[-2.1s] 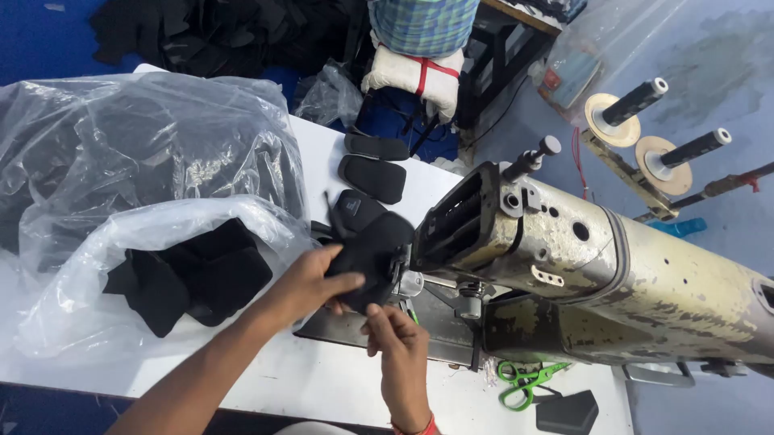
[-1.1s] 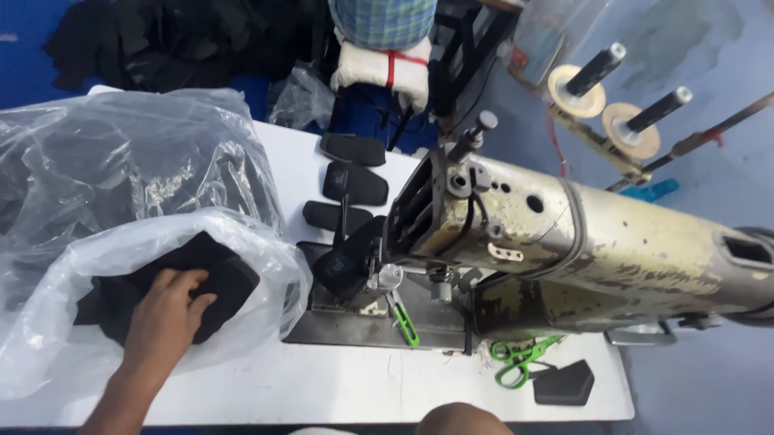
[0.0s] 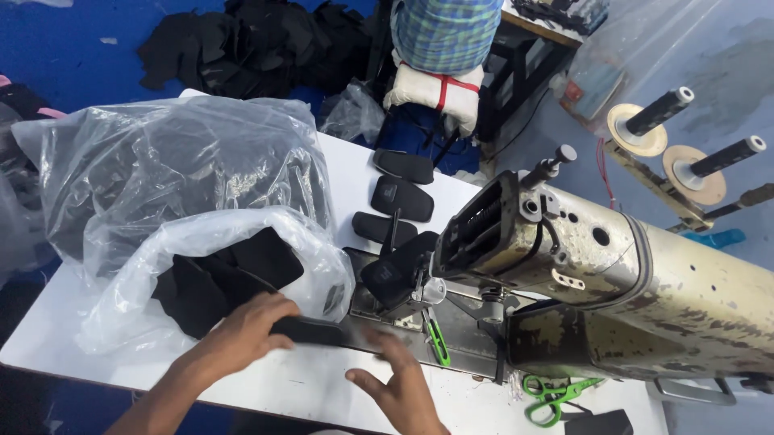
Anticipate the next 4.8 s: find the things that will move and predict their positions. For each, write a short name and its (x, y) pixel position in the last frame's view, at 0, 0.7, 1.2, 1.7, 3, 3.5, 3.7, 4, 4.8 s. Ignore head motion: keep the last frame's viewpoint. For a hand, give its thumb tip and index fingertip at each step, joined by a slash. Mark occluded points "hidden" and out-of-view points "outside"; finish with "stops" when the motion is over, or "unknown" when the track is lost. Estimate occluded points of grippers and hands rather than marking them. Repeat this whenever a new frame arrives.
black padded fabric piece: (317, 331) (387, 329) (395, 317) (383, 305) (370, 273) (382, 301) (385, 289) (389, 274) (400, 265)
black padded fabric piece: hidden (248, 287) (248, 287) (248, 287) (248, 287) (248, 287) (248, 287) (248, 287) (275, 291)
left hand: (289, 350)/(295, 310) (383, 324)/(387, 298) (401, 291)/(401, 285) (400, 267)/(402, 258) (365, 264)/(370, 246) (373, 319)/(379, 313) (380, 300)/(386, 297) (387, 286)/(391, 283) (306, 276)/(299, 264)
right hand: (351, 372)/(359, 343) (416, 359)/(422, 330) (427, 328)/(419, 332) (405, 313)/(392, 319) (410, 294)/(396, 304) (414, 301)/(403, 298) (405, 314)/(398, 310) (408, 307)/(400, 313) (391, 378)/(388, 374)

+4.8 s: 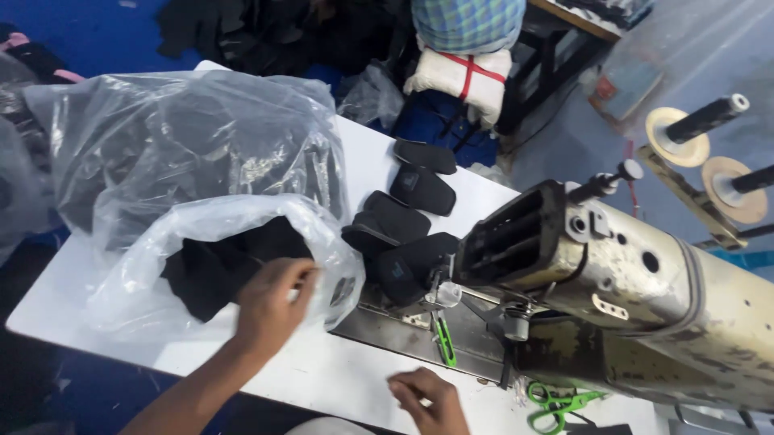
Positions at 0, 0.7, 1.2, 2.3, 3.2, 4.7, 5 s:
black padded fabric piece: (285, 288) (308, 295) (389, 359) (412, 315) (416, 279) (405, 301) (411, 283)
left hand: (317, 276)/(311, 263) (301, 323)/(310, 310) (373, 349)/(375, 310) (420, 285)/(412, 290) (432, 256)/(430, 249) (398, 324)/(397, 327) (401, 303)/(399, 307)
right hand: (395, 383)/(392, 378) (394, 368)/(380, 357) (409, 390)/(444, 327) (427, 333)/(416, 332) (418, 309)/(403, 316) (428, 331)/(418, 325) (426, 325)/(415, 334)

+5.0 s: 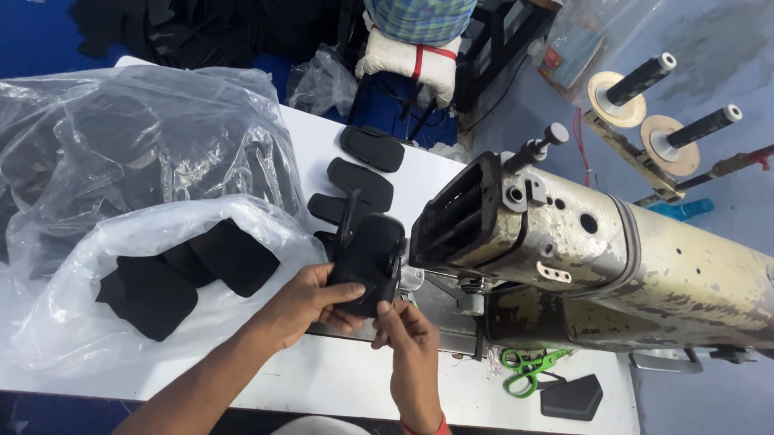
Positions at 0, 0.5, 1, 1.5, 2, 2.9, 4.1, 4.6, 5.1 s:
black padded fabric piece: (368, 266) (377, 248) (380, 245) (380, 245) (380, 245) (380, 245) (380, 245) hidden hidden
black padded fabric piece: (238, 256) (238, 256) (246, 251) (227, 242) (327, 350) (375, 321) (381, 274) (387, 247) (354, 256)
left hand: (359, 287)/(359, 291) (365, 251)/(359, 249) (240, 234)/(227, 227) (219, 251)/(211, 245) (336, 332)/(345, 291) (372, 313)/(373, 297) (390, 249)/(393, 241) (397, 229)/(393, 221) (351, 251)/(351, 235)
right hand: (385, 305)/(376, 316) (367, 302)/(357, 310) (365, 340)/(357, 344) (371, 341)/(363, 341) (348, 356)/(358, 324) (390, 345)/(390, 327) (389, 299)/(375, 302) (383, 286)/(368, 293) (402, 284)/(383, 290)

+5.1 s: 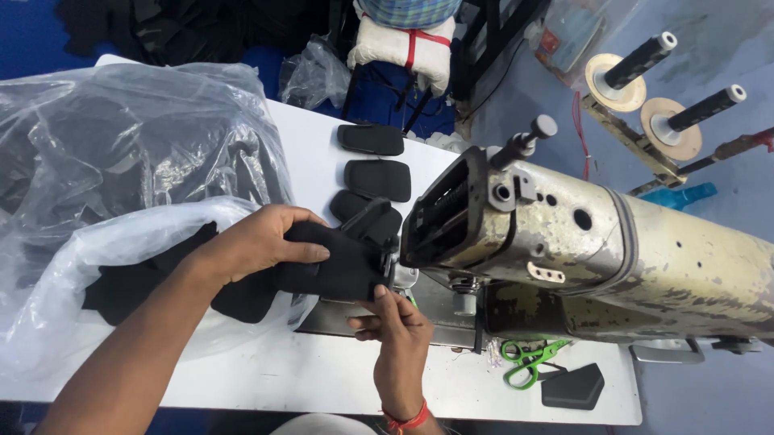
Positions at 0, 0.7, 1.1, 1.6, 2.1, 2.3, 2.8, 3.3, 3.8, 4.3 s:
black padded fabric piece: (330, 262) (353, 295) (356, 268) (363, 251) (375, 244) (375, 244) (375, 244) (375, 244) (375, 244) hidden
black padded fabric piece: (246, 294) (246, 294) (246, 294) (246, 294) (258, 278) (266, 297) (354, 327) (374, 316) (365, 296) (367, 281)
left hand: (329, 256)/(332, 240) (350, 319)/(355, 318) (354, 287)/(358, 283) (360, 265)/(356, 258) (277, 297)/(259, 258) (260, 329)/(256, 304) (339, 327)/(345, 297) (373, 301)/(377, 289) (373, 271)/(375, 262) (377, 255)/(383, 244)
right hand: (383, 289)/(365, 296) (389, 303)/(382, 296) (376, 308)/(369, 315) (368, 306)/(362, 319) (375, 330)/(367, 337) (361, 335)/(356, 337) (381, 356)/(387, 326) (407, 332)/(398, 338) (384, 315)/(372, 323) (376, 302)/(363, 311)

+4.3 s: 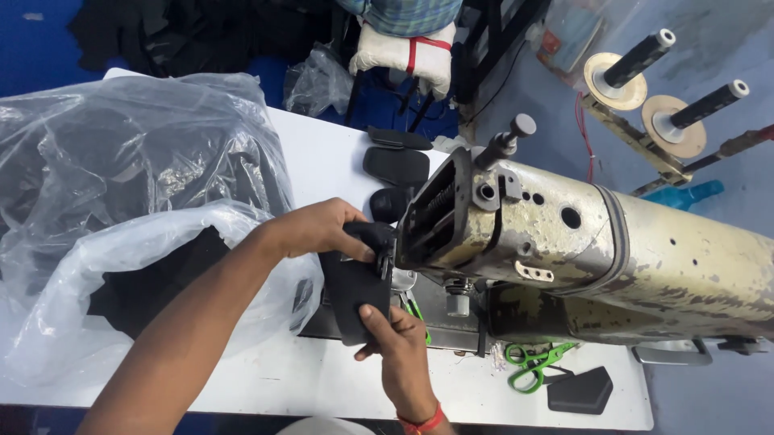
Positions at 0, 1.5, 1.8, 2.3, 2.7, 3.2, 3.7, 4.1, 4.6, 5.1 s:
black padded fabric piece: (357, 286) (350, 297) (357, 276) (359, 262) (375, 258) stops
black padded fabric piece: (197, 263) (197, 263) (197, 263) (197, 263) (197, 263) (225, 260) (336, 356) (353, 346) (374, 328) (363, 305)
left hand: (367, 260)/(375, 249) (338, 322)/(347, 319) (345, 293)/(349, 297) (347, 288)/(347, 283) (273, 254)/(266, 253) (231, 284)/(183, 258) (300, 372)/(302, 344) (331, 339)/(344, 321) (367, 309)/(374, 303) (369, 273)/(374, 272)
right hand: (367, 307)/(355, 317) (384, 301)/(374, 299) (373, 318)/(367, 322) (371, 312)/(365, 325) (362, 344)/(357, 347) (351, 356)/(346, 361) (370, 350)/(353, 334) (381, 373)/(391, 327) (401, 342)/(390, 360) (382, 324)/(368, 334)

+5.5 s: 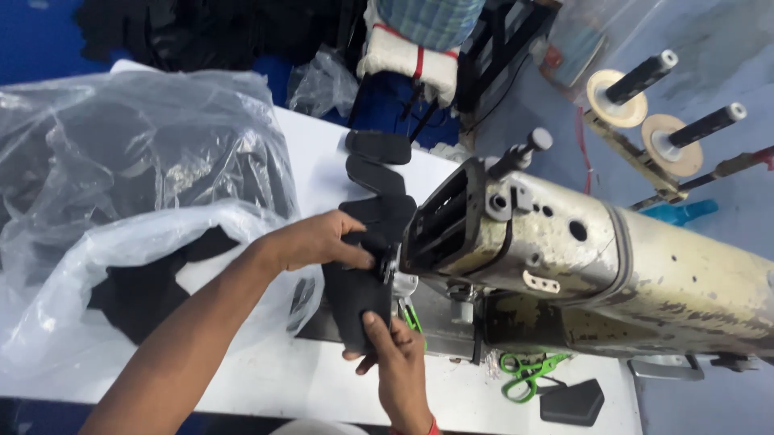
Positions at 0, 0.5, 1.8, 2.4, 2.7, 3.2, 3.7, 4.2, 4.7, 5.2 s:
black padded fabric piece: (359, 294) (364, 258) (350, 289) (359, 263) (369, 249) stops
black padded fabric piece: (139, 300) (139, 300) (139, 300) (139, 300) (139, 300) (148, 290) (302, 352) (356, 337) (361, 301) (357, 291)
left hand: (370, 262)/(374, 257) (378, 235)/(378, 227) (344, 311)/(347, 302) (354, 283)/(356, 266) (316, 273)/(307, 262) (193, 309)/(141, 273) (280, 358)/(299, 333) (346, 317)/(358, 307) (362, 267)/(363, 271) (364, 258)/(365, 257)
right hand: (371, 313)/(355, 323) (361, 293)/(347, 302) (369, 331)/(362, 327) (368, 318)/(359, 332) (363, 342)/(356, 344) (361, 380)/(361, 383) (359, 373)/(360, 336) (396, 353)/(386, 344) (384, 313)/(368, 322) (372, 311)/(357, 323)

